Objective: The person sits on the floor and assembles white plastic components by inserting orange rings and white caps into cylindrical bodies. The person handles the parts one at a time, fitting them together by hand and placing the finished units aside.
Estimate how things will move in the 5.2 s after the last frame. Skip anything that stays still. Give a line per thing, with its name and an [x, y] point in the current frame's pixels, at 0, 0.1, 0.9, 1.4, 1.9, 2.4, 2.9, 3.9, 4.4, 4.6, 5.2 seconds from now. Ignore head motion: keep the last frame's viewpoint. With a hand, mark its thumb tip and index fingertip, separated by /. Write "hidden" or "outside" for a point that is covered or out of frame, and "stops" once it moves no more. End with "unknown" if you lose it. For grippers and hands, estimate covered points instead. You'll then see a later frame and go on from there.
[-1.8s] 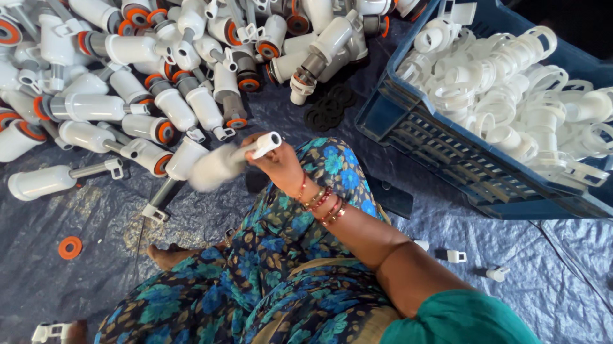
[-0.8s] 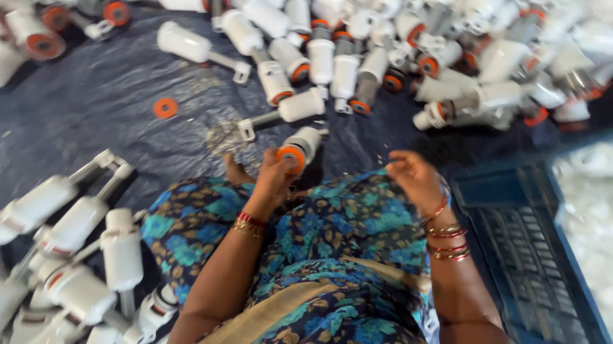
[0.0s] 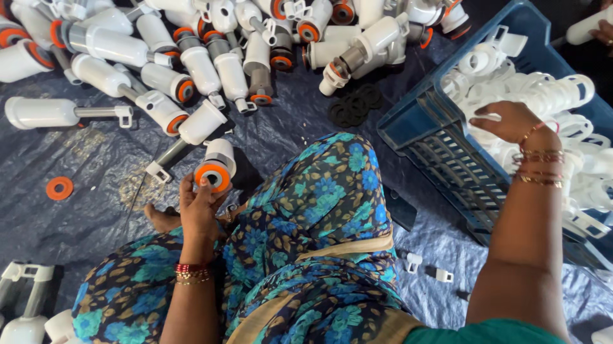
white cylindrical valve body with grey stem: [218, 158] [219, 157] [218, 156] [214, 149] [215, 150] [218, 151] [221, 152] [225, 152] [224, 150] [237, 143] [232, 158]
white slotted cap with spout: hidden hidden [450, 62] [235, 167] [243, 171] [244, 176] [248, 184] [243, 183] [243, 184] [245, 193] [223, 175]
left hand: [204, 178]/[204, 172] [205, 178]/[204, 172] [214, 173]/[212, 165] [206, 169]/[217, 164] [227, 172]/[223, 158] [229, 172]/[228, 164] [237, 180]/[225, 166] [229, 181]/[227, 169] [230, 181]/[230, 169] [242, 182]/[235, 168] [218, 189]/[214, 159]
right hand: [472, 127]/[478, 115] [474, 129]/[480, 116] [480, 71]/[462, 66] [244, 157]/[234, 154] [252, 162]/[244, 152] [252, 165]/[247, 157] [250, 170]/[247, 161] [249, 172]/[247, 163] [248, 177]/[248, 164] [249, 183]/[245, 167] [253, 176]/[243, 143]

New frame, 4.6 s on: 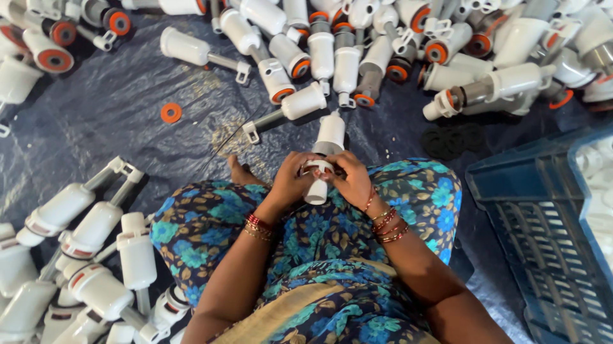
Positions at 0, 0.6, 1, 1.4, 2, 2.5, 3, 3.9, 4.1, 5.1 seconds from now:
white cylindrical valve body with grey stem: [330, 134] [327, 146] [337, 144] [305, 159] [304, 161] [303, 163] [303, 167] [307, 179] [310, 172] [317, 216]
white slotted cap with spout: [318, 182] [312, 159] [267, 130] [270, 141] [267, 146] [265, 146] [265, 148] [266, 157] [270, 148] [285, 185]
left hand: [319, 171]/[319, 155] [307, 169]/[308, 141] [245, 128]/[280, 117] [270, 134]/[283, 124] [269, 139]/[283, 128] [268, 140]/[281, 130] [273, 144]/[284, 132] [284, 158]/[285, 142] [285, 154]/[282, 134] [302, 200]/[305, 169]
right hand: [325, 174]/[328, 158] [335, 169]/[339, 136] [345, 164]/[348, 126] [306, 173]/[308, 137] [309, 178]/[303, 136] [309, 179]/[303, 138] [306, 182]/[302, 139] [302, 201]/[301, 155] [305, 199]/[308, 150] [314, 241]/[291, 182]

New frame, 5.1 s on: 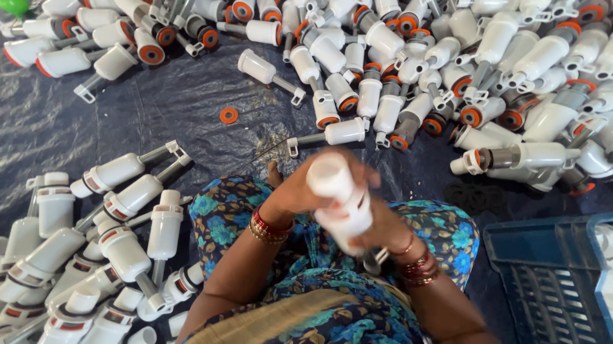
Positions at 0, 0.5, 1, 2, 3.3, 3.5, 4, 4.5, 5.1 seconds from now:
white cylindrical valve body with grey stem: [349, 222] [350, 183] [360, 219] [325, 189] [348, 186] [351, 182] [353, 167] [352, 159] [345, 166]
white slotted cap with spout: [332, 183] [325, 156] [325, 216] [321, 186] [348, 183] [353, 177] [355, 162] [355, 152] [349, 159]
black rubber washer: hidden hidden hidden hidden [469, 171] [372, 181] [355, 159] [353, 159] [344, 165]
left hand: [345, 199]/[352, 175] [346, 155]/[331, 143] [355, 233]/[346, 208] [354, 194]/[345, 169] [366, 190]/[356, 164] [353, 182]/[354, 158] [346, 161]/[347, 142] [339, 154]/[339, 141] [356, 174]/[345, 146]
right hand: [338, 247]/[327, 192] [338, 189]/[363, 153] [330, 222]/[354, 190] [451, 216]/[466, 198] [481, 180]/[487, 175] [386, 177]/[387, 164] [358, 164]/[361, 145] [351, 161]/[354, 143] [359, 168]/[355, 150]

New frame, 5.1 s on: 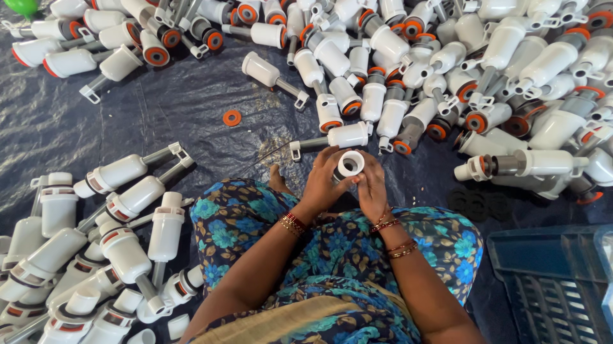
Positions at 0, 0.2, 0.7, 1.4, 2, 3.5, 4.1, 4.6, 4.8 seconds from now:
white cylindrical valve body with grey stem: [347, 170] [344, 175] [44, 241] [68, 241] stops
white slotted cap with spout: [351, 163] [347, 171] [84, 181] [40, 276] stops
black rubber washer: [346, 170] [344, 175] [246, 208] [39, 278] stops
white cylindrical valve body with grey stem: [347, 136] [347, 136] [347, 136] [340, 154] [377, 157] [337, 166] [340, 160] [344, 159] [346, 157]
white slotted cap with spout: hidden hidden hidden hidden hidden hidden [346, 178] [349, 188] [358, 184]
left hand: [358, 180]/[347, 151] [355, 186]/[346, 157] [184, 148]/[125, 149] [331, 172]/[326, 160] [339, 176]/[338, 159] [328, 166]/[327, 163] [334, 172]/[341, 168] [340, 174]/[344, 169] [345, 180]/[342, 170]
right hand: [360, 173]/[357, 155] [367, 181]/[366, 157] [369, 168]/[378, 157] [342, 169]/[343, 144] [384, 159]/[391, 144] [593, 240]/[602, 239] [356, 180]/[355, 166] [362, 182]/[357, 173] [369, 179]/[366, 171]

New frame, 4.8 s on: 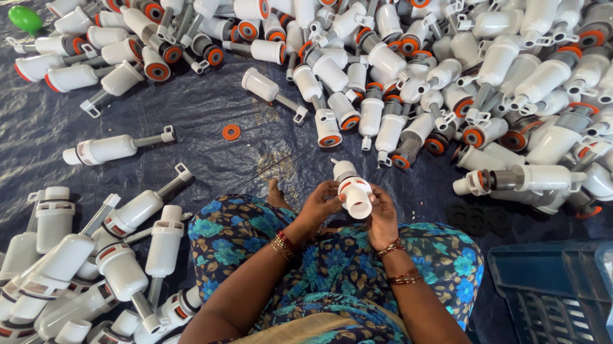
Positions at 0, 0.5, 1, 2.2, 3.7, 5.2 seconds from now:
white cylindrical valve body with grey stem: [345, 172] [342, 171] [343, 170] [345, 177] [338, 180] [356, 198]
white slotted cap with spout: [356, 199] [344, 196] [341, 193] [341, 220] [343, 222] [322, 197]
left hand: [343, 196]/[340, 185] [333, 188]/[334, 180] [326, 184]/[332, 185] [341, 211]/[342, 198] [341, 215]/[337, 202] [304, 186]/[321, 182]
right hand: [368, 194]/[365, 186] [355, 201]/[355, 193] [349, 205]/[352, 192] [346, 214]/[351, 198] [353, 219]/[354, 207] [375, 212]/[386, 168]

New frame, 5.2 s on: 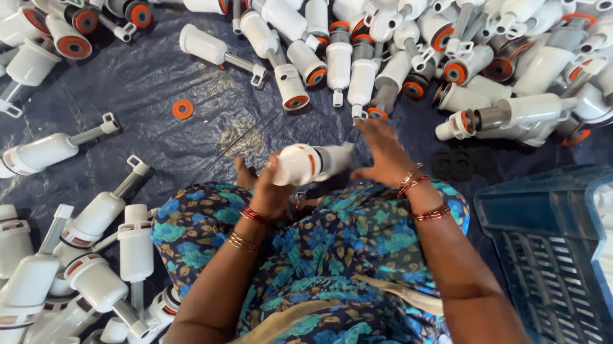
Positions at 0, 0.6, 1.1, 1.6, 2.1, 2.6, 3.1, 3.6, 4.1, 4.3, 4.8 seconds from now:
white cylindrical valve body with grey stem: [330, 161] [323, 161] [322, 194] [322, 201] [327, 204] [322, 236] [321, 201] [320, 223] [322, 255] [327, 237] [336, 270]
white slotted cap with spout: [294, 165] [274, 137] [270, 164] [273, 173] [281, 174] [291, 188] [285, 163] [286, 193] [289, 225] [291, 212] [300, 245]
left hand: [271, 158]/[291, 148] [288, 142]/[291, 123] [288, 173]/[295, 146] [291, 182]/[284, 144] [303, 181]/[299, 157] [313, 200]/[309, 167] [298, 167]/[294, 142] [306, 202]/[299, 176] [310, 239]/[307, 212] [314, 220]/[306, 197] [320, 264]/[315, 232]
right hand: [353, 172]/[359, 122] [326, 183]/[336, 139] [323, 213]/[331, 168] [315, 226]/[329, 171] [320, 235]/[324, 180] [315, 249]/[303, 190] [309, 228]/[314, 164] [305, 238]/[318, 183] [313, 277]/[312, 203] [316, 263]/[318, 196] [334, 289]/[309, 209]

